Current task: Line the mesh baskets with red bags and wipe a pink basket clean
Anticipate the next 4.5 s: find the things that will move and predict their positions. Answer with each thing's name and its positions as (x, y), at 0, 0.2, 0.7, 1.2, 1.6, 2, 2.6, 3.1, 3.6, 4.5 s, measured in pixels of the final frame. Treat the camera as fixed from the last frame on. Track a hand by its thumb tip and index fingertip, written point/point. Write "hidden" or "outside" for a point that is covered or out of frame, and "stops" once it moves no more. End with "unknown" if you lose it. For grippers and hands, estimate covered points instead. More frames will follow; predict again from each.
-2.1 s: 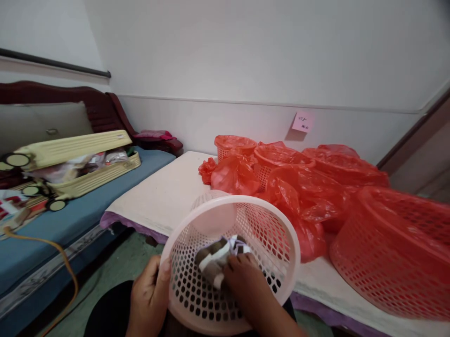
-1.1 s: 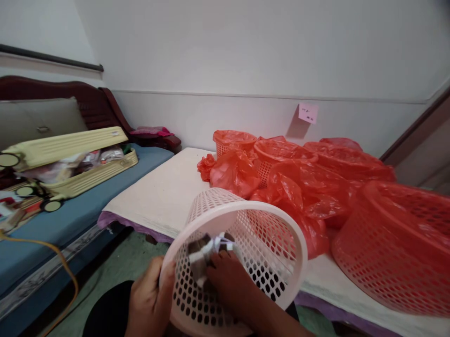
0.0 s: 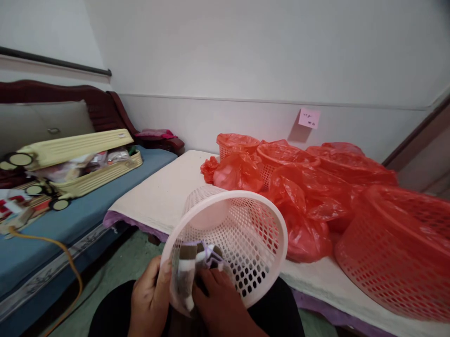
pink mesh basket: (225, 245) (228, 252) (229, 250) (229, 254) (229, 248) (231, 246) (235, 255) (235, 262) (241, 265) (233, 249)
brown and white checked cloth: (197, 267) (219, 260) (208, 245) (222, 241) (224, 283) (225, 277) (222, 260) (222, 248) (220, 257) (216, 280)
left hand: (171, 264)/(173, 271) (173, 267)/(173, 280) (174, 265)/(179, 272) (178, 265)/(181, 280) (173, 248)/(173, 263) (177, 243)/(172, 262) (178, 264)/(178, 280) (184, 270)/(180, 296) (189, 274)/(188, 293) (179, 254)/(177, 269)
right hand: (194, 298)/(190, 281) (219, 282)/(217, 280) (196, 258)/(190, 247) (204, 246)/(200, 240) (214, 308)/(214, 303) (214, 300)/(210, 287) (220, 281)/(216, 276) (204, 260)/(199, 251) unknown

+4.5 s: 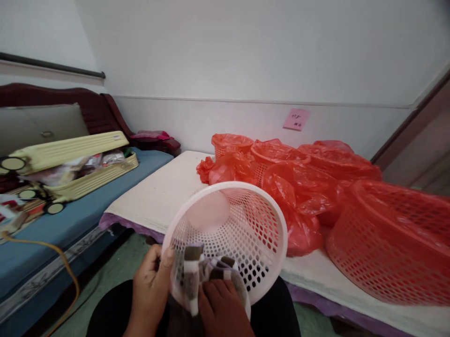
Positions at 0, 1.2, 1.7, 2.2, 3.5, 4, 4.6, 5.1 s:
pink mesh basket: (224, 243) (226, 257) (224, 254) (222, 244) (226, 257) (229, 257) (219, 249) (216, 244)
brown and white checked cloth: (210, 274) (223, 241) (210, 257) (210, 272) (222, 230) (213, 247) (200, 273) (203, 271)
left hand: (173, 250)/(170, 265) (172, 261)/(173, 275) (169, 251)/(169, 260) (170, 225)/(162, 244) (181, 257)/(177, 277) (193, 266)/(186, 286) (170, 236)/(164, 254) (169, 225)/(162, 242)
right hand: (199, 298)/(195, 287) (208, 240)/(206, 238) (203, 273)/(194, 268) (203, 299)/(196, 280) (217, 230)/(216, 229) unknown

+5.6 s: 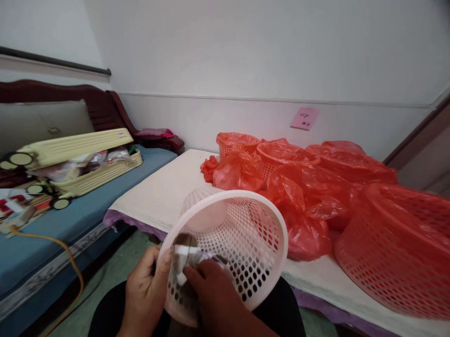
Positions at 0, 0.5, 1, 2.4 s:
brown and white checked cloth: (191, 260) (235, 232) (214, 259) (231, 251)
left hand: (170, 253)/(167, 270) (190, 257)/(186, 276) (185, 253)/(181, 268) (171, 244)/(169, 261)
right hand: (194, 290)/(183, 270) (223, 231)/(220, 226) (208, 269)/(199, 267) (229, 267)/(228, 267)

